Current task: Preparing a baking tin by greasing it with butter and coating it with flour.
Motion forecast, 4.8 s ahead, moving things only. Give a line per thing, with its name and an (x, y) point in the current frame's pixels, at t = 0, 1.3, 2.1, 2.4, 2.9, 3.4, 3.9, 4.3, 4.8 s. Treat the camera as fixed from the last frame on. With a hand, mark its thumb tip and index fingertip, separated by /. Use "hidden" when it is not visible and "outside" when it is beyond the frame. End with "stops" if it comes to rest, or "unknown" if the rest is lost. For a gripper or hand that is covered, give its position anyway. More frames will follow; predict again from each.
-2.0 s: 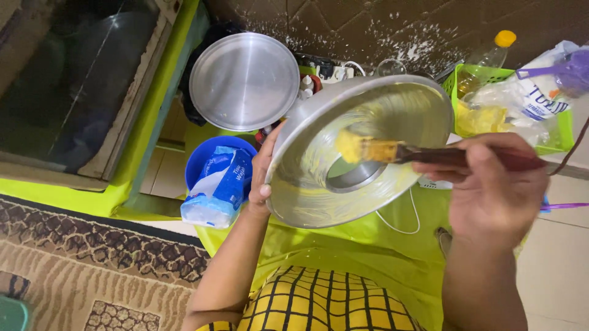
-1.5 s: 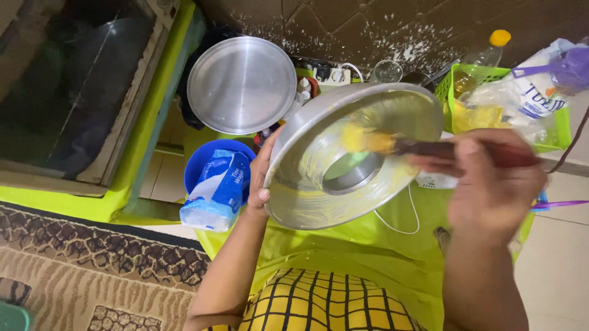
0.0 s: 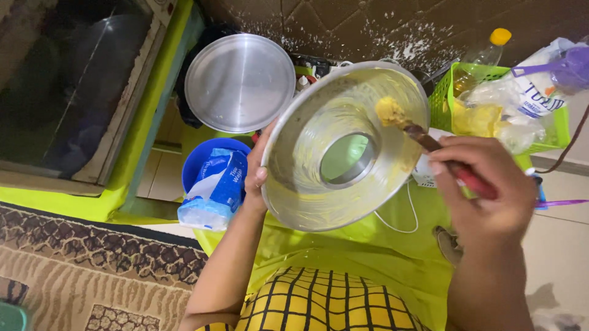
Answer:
ring-shaped metal baking tin: (344, 147) (319, 118) (323, 125) (307, 111) (313, 109) (291, 101) (300, 103) (293, 101) (294, 106)
pastry brush with red-brown handle: (434, 147) (368, 198) (328, 204) (341, 201) (334, 205) (346, 210) (333, 191) (380, 175) (386, 168)
left hand: (263, 171)/(286, 117) (231, 167)/(243, 123) (261, 185)/(255, 116) (236, 182)/(237, 130) (228, 176)/(232, 132) (226, 193)/(232, 158) (211, 196)/(218, 162) (207, 196)/(216, 166) (207, 173)/(220, 142)
right hand: (431, 167)/(443, 156) (377, 227)/(373, 223) (338, 226)/(333, 226) (358, 222)/(361, 219) (343, 228)/(339, 218) (359, 230)/(355, 227) (343, 207)/(341, 205) (389, 201)/(387, 193) (396, 189)/(395, 180)

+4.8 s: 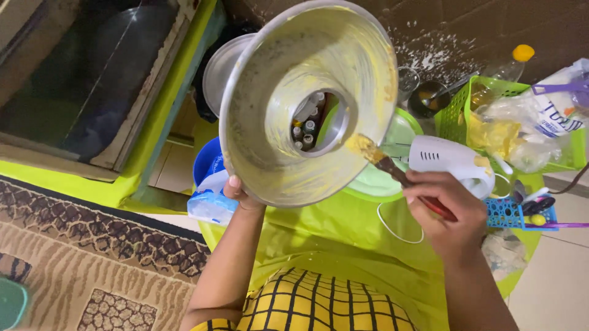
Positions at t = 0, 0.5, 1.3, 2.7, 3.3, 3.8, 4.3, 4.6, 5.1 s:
ring-shaped metal baking tin: (310, 108) (304, 101) (308, 119) (337, 140) (333, 145) (315, 135) (266, 83) (260, 77) (279, 73)
pastry brush with red-brown handle: (401, 177) (385, 207) (412, 206) (349, 191) (351, 196) (406, 166) (435, 165) (447, 166) (561, 205)
left hand: (219, 167)/(234, 138) (220, 158)/(237, 131) (223, 162)/(234, 131) (269, 169)/(270, 118) (259, 156)/(275, 123) (231, 149)/(252, 134) (232, 126)/(243, 114) (235, 121)/(239, 110) (241, 137)/(226, 127)
right hand: (410, 200)/(410, 190) (406, 217)/(406, 218) (427, 225)/(428, 219) (364, 208)/(358, 209) (368, 225)/(363, 227) (416, 197)/(423, 194) (465, 195)/(471, 180) (478, 193)/(480, 180) outside

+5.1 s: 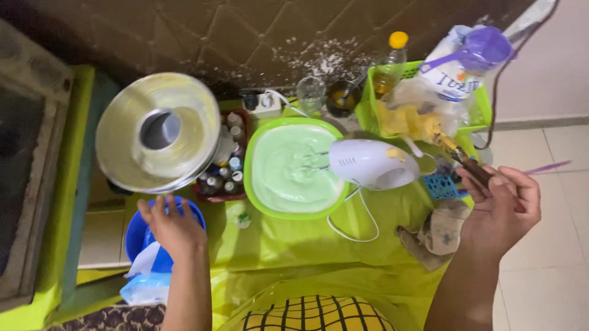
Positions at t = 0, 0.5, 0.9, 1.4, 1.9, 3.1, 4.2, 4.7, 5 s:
pastry brush with red-brown handle: (467, 163) (455, 166) (446, 143) (427, 130) (413, 139) stops
purple plastic measuring scoop: (477, 51) (477, 51) (477, 51) (477, 51) (477, 51) (466, 61) (452, 104) stops
metal spoon: hidden hidden hidden hidden hidden (503, 38) (503, 38) (489, 49) (485, 41)
left hand: (159, 202)/(143, 195) (190, 203)/(163, 186) (193, 206)/(166, 187) (199, 203)/(175, 183) (214, 198)/(192, 177) (222, 193)/(204, 174) (217, 199)/(203, 180) (148, 209)/(157, 206) (147, 202)/(149, 196)
right hand: (497, 181)/(506, 170) (458, 168)/(465, 159) (452, 147)/(454, 137) (429, 136)/(431, 127) (427, 129)/(430, 120) (467, 118)/(463, 116) (492, 72)/(499, 69) (508, 54)/(505, 48) (482, 59)/(485, 59)

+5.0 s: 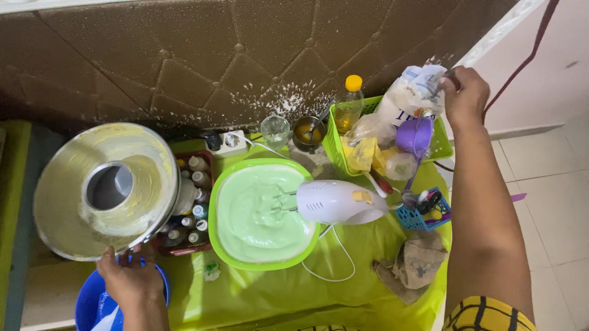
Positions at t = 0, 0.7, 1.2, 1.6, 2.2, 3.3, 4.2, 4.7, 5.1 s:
ring-shaped metal baking tin: (107, 190) (106, 189) (110, 204) (240, 188) (266, 254) (264, 306) (261, 294) (268, 302) (268, 303)
metal spoon: (444, 82) (460, 87) (486, 89) (484, 98) (292, 301) outside outside outside outside
left hand: (109, 252)/(111, 245) (109, 239)/(106, 231) (119, 262)/(104, 216) (202, 237)/(207, 211) (212, 270)/(226, 242) (203, 281)/(227, 258) (194, 285)/(219, 260) (207, 260)/(228, 252) (206, 260)/(233, 247)
right hand: (446, 85)/(448, 84) (478, 77)/(480, 73) (519, 100)/(524, 83) (516, 92)/(515, 82) (407, 156)/(399, 150) (343, 204)/(335, 197) (356, 205)/(351, 199) (317, 192)/(312, 191) (309, 189)/(303, 189)

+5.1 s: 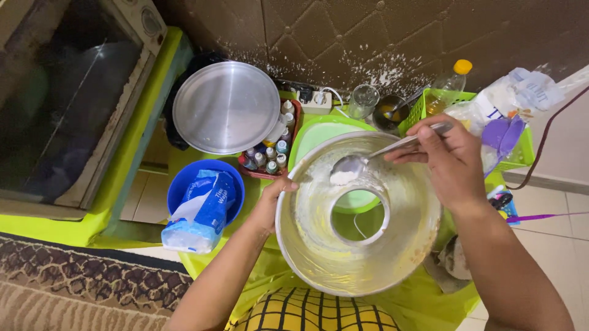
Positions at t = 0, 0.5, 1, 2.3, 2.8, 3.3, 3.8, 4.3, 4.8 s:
ring-shaped metal baking tin: (358, 214) (350, 210) (317, 201) (307, 205) (314, 207) (312, 185) (293, 160) (304, 162) (326, 158)
metal spoon: (391, 148) (417, 150) (408, 165) (370, 180) (364, 178) (490, 141) (553, 113) (544, 122) (559, 126)
left hand: (288, 185)/(305, 188) (271, 187)/(291, 186) (233, 200)/(242, 187) (223, 220)/(244, 206) (233, 221)/(249, 202) (237, 207)/(256, 191) (255, 212)/(260, 189) (266, 209)/(269, 187) (286, 203)/(292, 185)
right hand: (424, 131)/(416, 133) (457, 137)/(452, 136) (452, 166)/(448, 160) (398, 197)/(395, 186) (392, 196)/(381, 189) (536, 156)/(544, 143) (564, 122)/(565, 111) (571, 119)/(563, 116) outside

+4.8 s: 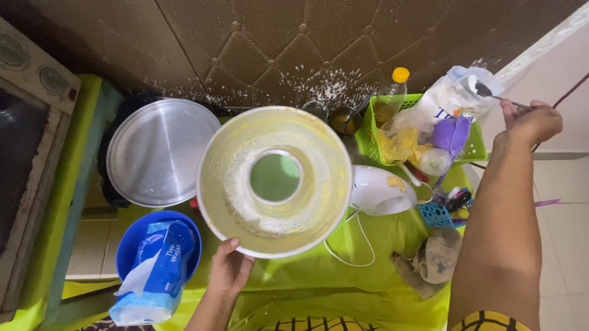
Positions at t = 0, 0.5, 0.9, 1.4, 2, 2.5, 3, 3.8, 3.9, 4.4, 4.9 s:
ring-shaped metal baking tin: (274, 181) (310, 185) (321, 209) (300, 243) (298, 243) (294, 240) (284, 236) (297, 266) stops
metal spoon: (504, 100) (515, 84) (447, 172) (373, 240) (351, 234) (359, 232) (372, 222) (305, 201) (302, 205) (287, 208) (312, 200)
left hand: (237, 243)/(245, 217) (250, 233)/(261, 206) (263, 275)/(272, 235) (245, 315)/(251, 272) (242, 315)/(249, 273) (240, 313)/(247, 270) (209, 287)/(232, 259) (239, 205)/(265, 210) (239, 205)/(263, 210) (235, 206)/(262, 207) (231, 207)/(258, 205)
right hand: (543, 112)/(537, 100) (577, 90)/(562, 88) (520, 176)/(508, 176) (415, 246)/(407, 246) (393, 239)/(384, 236) (400, 238)/(389, 238) (419, 222)/(412, 223) (339, 173)/(330, 184) (335, 178)/(325, 186) (312, 182)/(304, 187) (344, 176)/(334, 185)

